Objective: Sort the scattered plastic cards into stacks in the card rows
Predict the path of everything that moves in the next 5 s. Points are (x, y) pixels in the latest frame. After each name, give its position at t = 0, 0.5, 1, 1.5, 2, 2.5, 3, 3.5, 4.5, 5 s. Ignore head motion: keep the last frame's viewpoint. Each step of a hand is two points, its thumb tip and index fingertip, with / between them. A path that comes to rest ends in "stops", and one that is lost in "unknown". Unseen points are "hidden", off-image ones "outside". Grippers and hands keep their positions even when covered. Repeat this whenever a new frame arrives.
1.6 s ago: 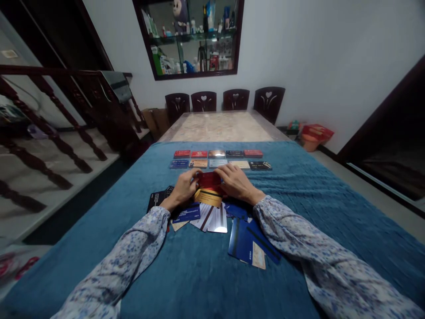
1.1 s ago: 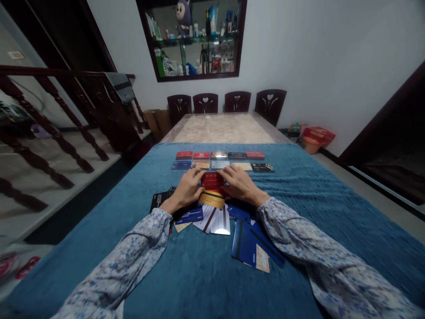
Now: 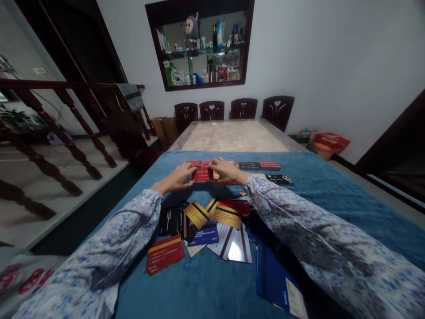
red plastic card: (203, 175) (196, 165) stops
left hand: (192, 181)/(197, 173) (188, 171)/(192, 167) unknown
right hand: (212, 180)/(211, 173) (204, 170)/(204, 165) (200, 167)/(201, 165) (201, 168)/(201, 166) (201, 168)/(201, 166) (202, 167)/(199, 161) (203, 169)/(200, 166) (205, 181)/(203, 179) (213, 201)/(209, 197) (212, 203)/(209, 201)

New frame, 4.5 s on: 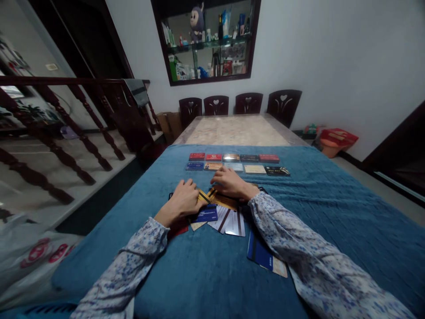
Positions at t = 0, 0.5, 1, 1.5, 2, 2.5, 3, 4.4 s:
gold plastic card: (203, 198) (202, 196) (200, 192) (200, 191) (204, 190) (204, 191) (205, 185) (204, 183)
left hand: (207, 201)/(197, 201) (206, 201)/(205, 194) (201, 199)/(202, 188) (202, 193)/(196, 188) (204, 195)/(201, 187) (200, 196)/(202, 194) (195, 189)/(201, 184) (194, 187)/(199, 180)
right hand: (214, 188)/(210, 185) (213, 189)/(211, 188) (211, 191)/(209, 189) (211, 191)/(207, 190) (211, 190)/(206, 185) (214, 187)/(213, 188) (216, 182)/(210, 181) (215, 185)/(208, 175)

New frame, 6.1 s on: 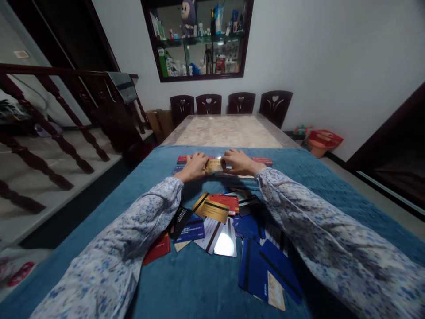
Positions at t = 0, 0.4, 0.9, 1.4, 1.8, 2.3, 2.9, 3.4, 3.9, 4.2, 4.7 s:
gold plastic card: (214, 165) (222, 158) (223, 158) (223, 159) stops
left hand: (208, 172)/(209, 165) (212, 163)/(214, 159) (215, 164)/(217, 160) (216, 165)/(217, 162) (215, 165)/(218, 162) (213, 164)/(218, 158) (200, 169)/(205, 165) (176, 184)/(180, 181) (163, 206)/(164, 204) (159, 213)/(157, 216) (169, 218)/(171, 210)
right hand: (224, 171)/(224, 167) (229, 164)/(227, 160) (229, 164)/(229, 161) (231, 164)/(229, 162) (231, 164)/(230, 162) (231, 164)/(229, 158) (221, 164)/(219, 162) (202, 177)/(201, 179) (179, 196)/(178, 197) (173, 205)/(166, 203) (176, 207)/(169, 204)

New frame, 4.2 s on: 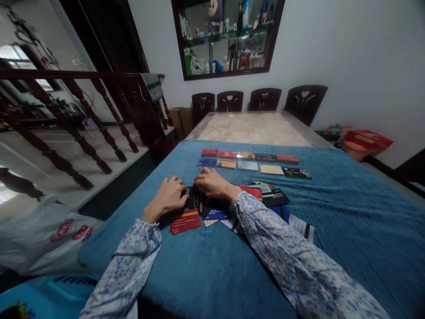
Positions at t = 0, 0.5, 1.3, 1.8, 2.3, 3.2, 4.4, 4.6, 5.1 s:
black plastic card: (189, 198) (191, 195) (192, 195) (194, 189) (194, 182) (194, 177) (210, 169) (219, 166) (238, 161)
left hand: (188, 194)/(186, 197) (196, 200)/(197, 193) (193, 200)/(193, 199) (185, 187)/(190, 189) (183, 186)/(191, 178) (184, 182)/(190, 174) (200, 177)/(203, 164) (208, 175)/(212, 162) (227, 169)/(232, 158)
right hand: (199, 189)/(193, 187) (201, 192)/(195, 189) (205, 196)/(197, 191) (201, 182)/(196, 182) (205, 180)/(198, 176) (205, 184)/(197, 171) (221, 173)/(214, 162) (229, 172)/(223, 160) (248, 168)/(243, 156)

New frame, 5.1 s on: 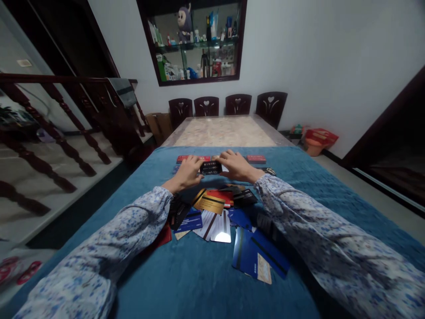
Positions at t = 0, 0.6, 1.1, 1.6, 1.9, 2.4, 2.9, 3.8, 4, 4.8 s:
black plastic card: (211, 167) (226, 162) (234, 159) (238, 157) (238, 156) (238, 157) stops
left hand: (201, 177)/(205, 165) (216, 169)/(221, 159) (225, 164)/(228, 158) (229, 162)/(231, 156) (230, 162)/(231, 157) (230, 163)/(230, 159) (229, 163)/(231, 159) (217, 163)/(221, 160) (204, 168)/(208, 165) (162, 196)/(166, 198)
right hand: (221, 174)/(216, 162) (235, 168)/(231, 160) (242, 164)/(240, 158) (245, 161)/(243, 156) (245, 161)/(243, 156) (245, 162)/(241, 158) (245, 163)/(240, 159) (240, 159)/(238, 158) (237, 161)/(235, 163) (200, 184)/(198, 186)

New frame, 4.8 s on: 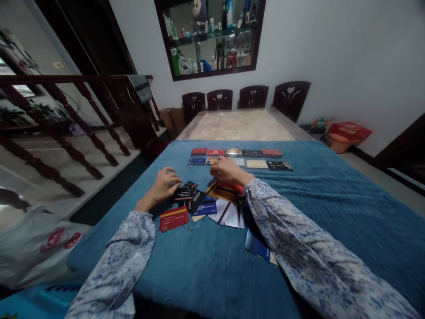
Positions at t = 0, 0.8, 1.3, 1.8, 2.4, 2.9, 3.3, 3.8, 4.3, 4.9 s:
black plastic card: (183, 194) (180, 194) (180, 195) (181, 193) (185, 181) (187, 180) (188, 180) (188, 181) (188, 181) (198, 177)
left hand: (179, 183)/(183, 186) (176, 202)/(181, 192) (177, 202)/(179, 196) (174, 192)/(176, 193) (175, 187)/(181, 182) (178, 188)/(181, 176) (178, 188)/(181, 177) (179, 190)/(181, 176) (179, 190)/(182, 177) (189, 185)/(192, 175)
right hand: (214, 174)/(212, 176) (190, 202)/(189, 194) (190, 200)/(193, 197) (190, 188)/(190, 191) (198, 182)/(191, 176) (200, 186)/(194, 173) (200, 186)/(194, 172) (200, 186)/(195, 172) (199, 187)/(195, 177) (208, 183)/(205, 174)

